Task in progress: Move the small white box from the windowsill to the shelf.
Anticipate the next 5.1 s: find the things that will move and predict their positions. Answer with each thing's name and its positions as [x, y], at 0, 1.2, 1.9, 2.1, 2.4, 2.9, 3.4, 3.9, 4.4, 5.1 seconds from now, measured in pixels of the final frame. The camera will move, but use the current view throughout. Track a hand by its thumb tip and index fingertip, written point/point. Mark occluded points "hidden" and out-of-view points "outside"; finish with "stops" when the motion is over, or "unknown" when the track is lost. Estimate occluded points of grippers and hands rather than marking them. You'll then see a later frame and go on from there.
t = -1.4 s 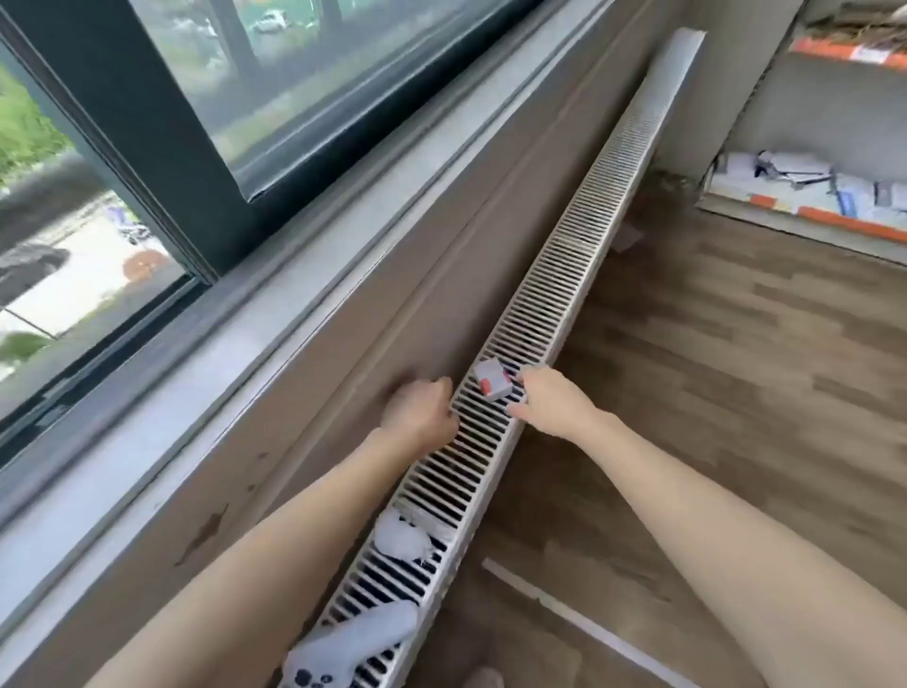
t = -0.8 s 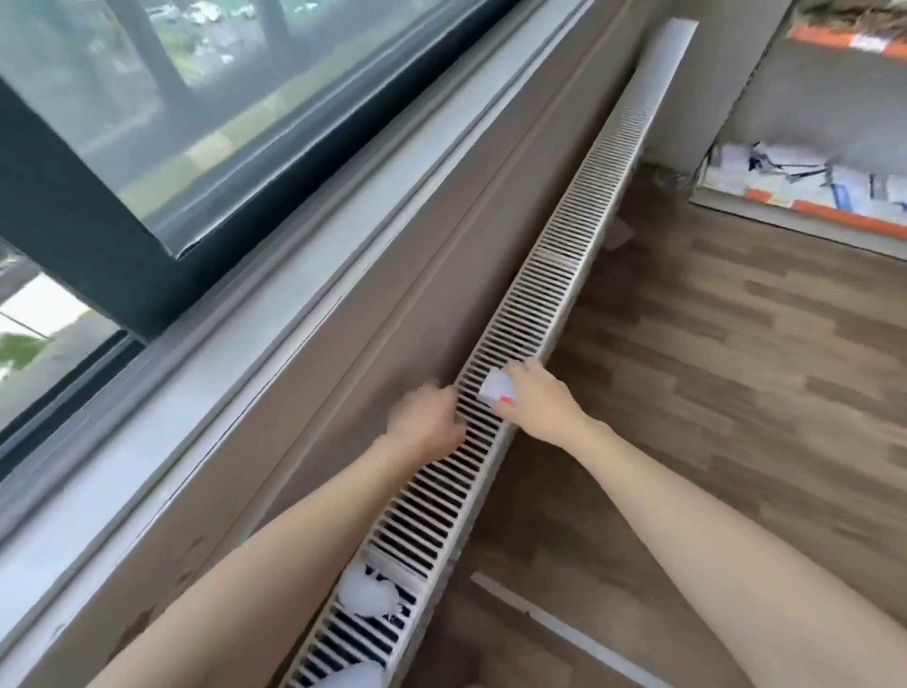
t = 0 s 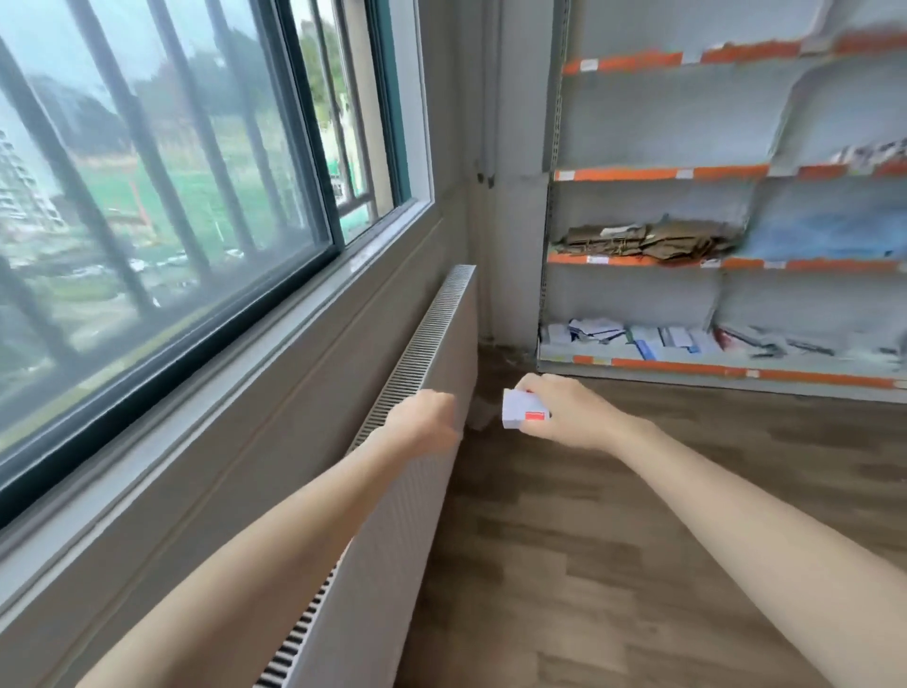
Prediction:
small white and red box: [524, 409] [657, 207] [631, 186] [636, 188] [649, 167] [612, 158] [598, 153] [594, 159] stops
left hand: [449, 431]/[445, 427] [605, 223]/[602, 224] [595, 196]/[595, 196] [608, 206]/[607, 206] [614, 170]/[613, 173] [587, 160]/[586, 160] [578, 160]/[576, 160] [582, 161]/[580, 163] [594, 155]/[587, 166] [591, 165]/[584, 160]
right hand: [517, 421]/[515, 398] [648, 213]/[653, 209] [625, 191]/[629, 187] [631, 193]/[633, 190] [643, 172]/[645, 169] [609, 161]/[610, 158] [598, 156]/[597, 154] [592, 161]/[596, 162] [601, 163]/[597, 161] [595, 167]/[594, 160]

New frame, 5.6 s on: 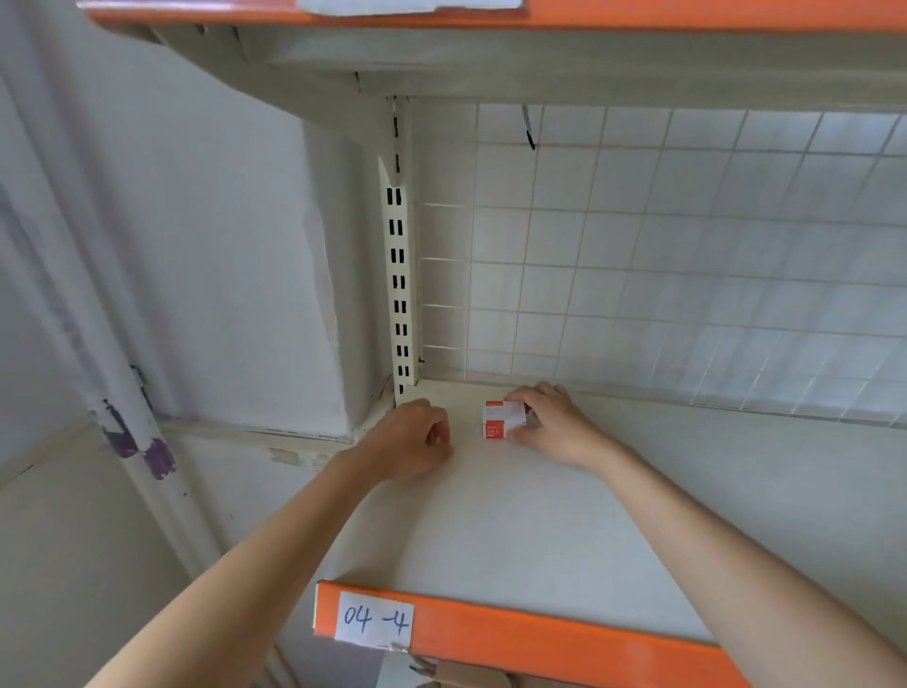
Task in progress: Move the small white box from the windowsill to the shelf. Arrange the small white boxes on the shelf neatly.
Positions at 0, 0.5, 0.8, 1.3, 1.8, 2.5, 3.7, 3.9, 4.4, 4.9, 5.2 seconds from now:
small white and red box: hidden hidden hidden outside outside outside outside outside outside outside [653, 550]
left hand: [448, 444]/[446, 443] [486, 441]/[487, 438] [585, 455]/[584, 456] outside outside outside outside outside outside outside [625, 629]/[601, 605]
right hand: [507, 429]/[502, 399] [520, 428]/[522, 391] [636, 472]/[625, 452] outside outside outside outside outside outside outside [640, 573]/[638, 518]

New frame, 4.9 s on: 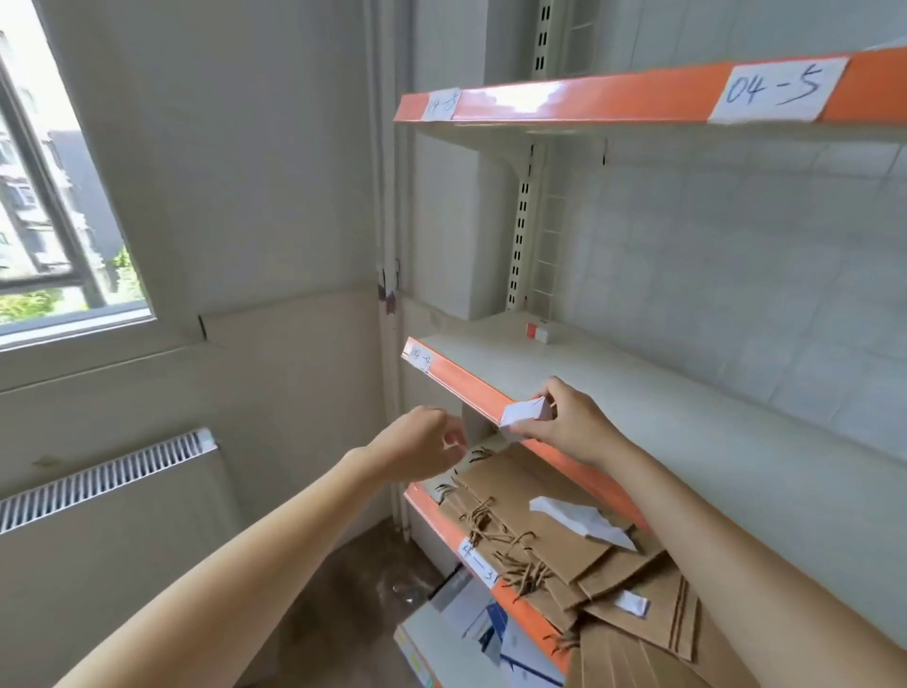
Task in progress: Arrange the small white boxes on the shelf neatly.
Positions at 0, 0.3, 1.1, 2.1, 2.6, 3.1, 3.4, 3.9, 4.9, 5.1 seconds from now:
small white and red box: [526, 417] [539, 370] [579, 379] [577, 371] [580, 366] [578, 366] [569, 339] stops
left hand: [461, 440]/[464, 442] [490, 369]/[494, 368] [566, 383]/[575, 362] [567, 353]/[569, 357] [564, 368]/[564, 372] [528, 360]/[539, 366] [519, 356]/[530, 367] [525, 356]/[529, 367] outside outside
right hand: [506, 427]/[530, 403] [525, 375]/[546, 361] [614, 394]/[601, 376] [623, 394]/[616, 380] [581, 379]/[587, 367] [570, 372]/[588, 366] [562, 344]/[574, 334] [570, 354]/[588, 343] outside outside

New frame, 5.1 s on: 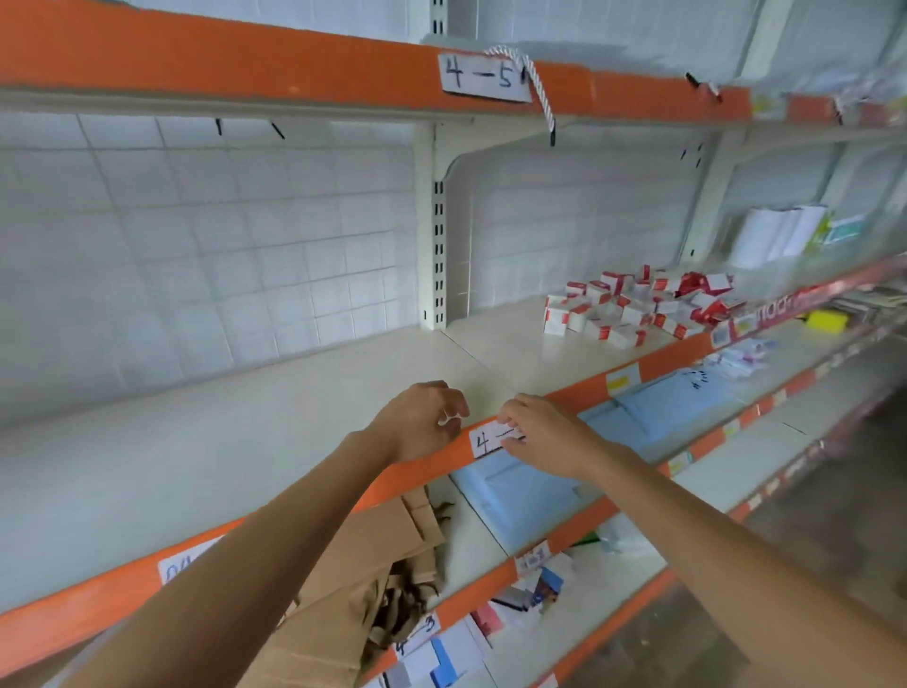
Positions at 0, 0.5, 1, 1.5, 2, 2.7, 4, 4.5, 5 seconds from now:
small white and red box: [556, 321] [556, 321] [556, 321] [545, 326] [446, 353] [24, 570] outside outside outside
left hand: [453, 417]/[465, 413] [531, 357]/[540, 354] [530, 328]/[534, 326] [512, 366]/[513, 365] [416, 399]/[418, 394] outside outside outside outside
right hand: [503, 431]/[499, 413] [567, 360]/[562, 346] [566, 310]/[561, 297] [550, 328]/[548, 312] [453, 364]/[445, 335] [23, 571]/[18, 527] [11, 480]/outside [7, 481]/outside outside/[7, 472]

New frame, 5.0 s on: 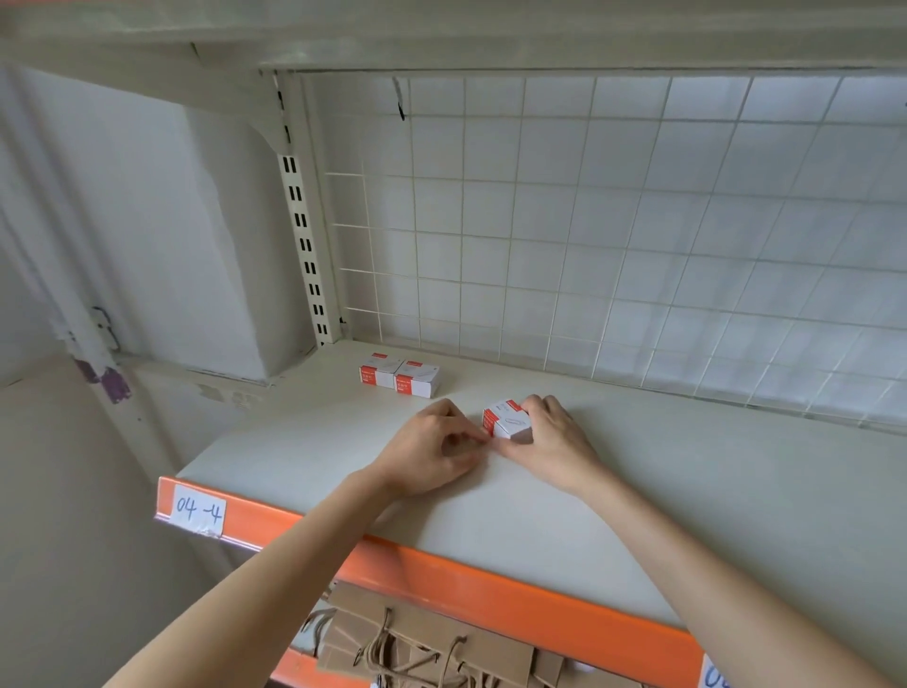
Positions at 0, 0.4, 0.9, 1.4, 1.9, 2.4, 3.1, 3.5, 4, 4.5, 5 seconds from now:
small white and red box: [507, 421] [460, 388] [382, 391] [363, 385] stops
left hand: [478, 454]/[491, 438] [407, 435]/[415, 420] [335, 421]/[345, 410] [328, 417]/[345, 404] [367, 431]/[381, 416] [659, 507]/[661, 483] outside outside outside outside outside
right hand: [490, 435]/[519, 413] [466, 404]/[459, 367] [381, 404]/[387, 370] [358, 396]/[374, 361] [398, 414]/[398, 386] [684, 518]/[682, 481] outside outside outside outside outside

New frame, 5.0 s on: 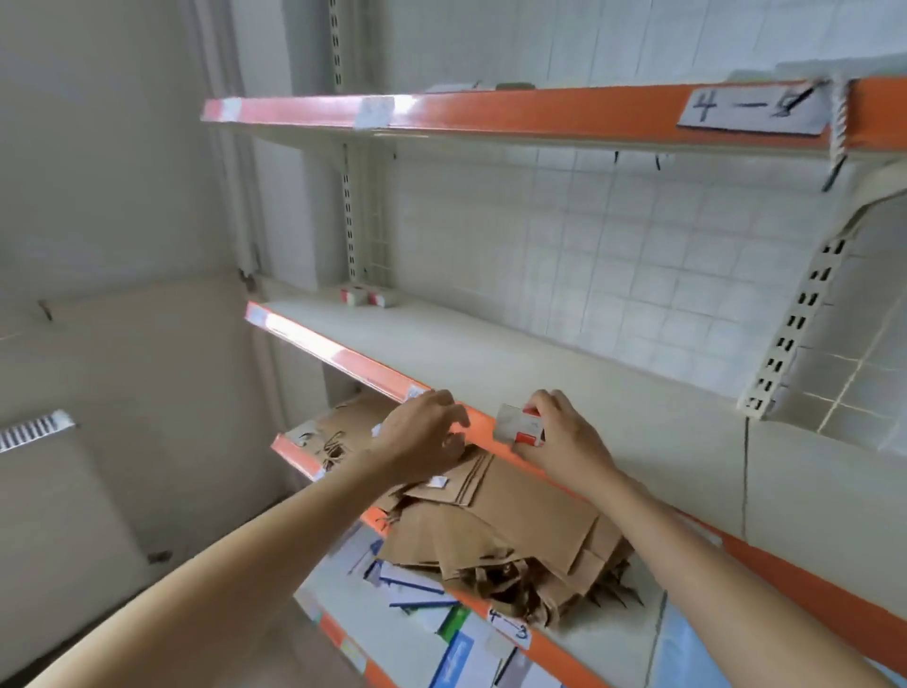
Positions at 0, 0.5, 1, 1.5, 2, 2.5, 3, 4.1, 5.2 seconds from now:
small white and red box: [517, 427] [325, 399] [357, 320] [395, 320] [388, 315] [395, 310] [373, 303] [357, 291] hidden
left hand: [461, 430]/[468, 419] [265, 394]/[278, 390] [297, 327]/[305, 325] [374, 329]/[379, 312] [376, 320]/[388, 316] [386, 322]/[394, 322] [346, 316]/[353, 315] [421, 329]/[436, 329] [839, 525]/[859, 525]
right hand: [512, 439]/[528, 412] [314, 410]/[334, 387] [353, 331]/[365, 316] [394, 333]/[406, 315] [423, 332]/[421, 326] [400, 321]/[408, 316] [370, 311]/[385, 300] [436, 348]/[449, 343] outside

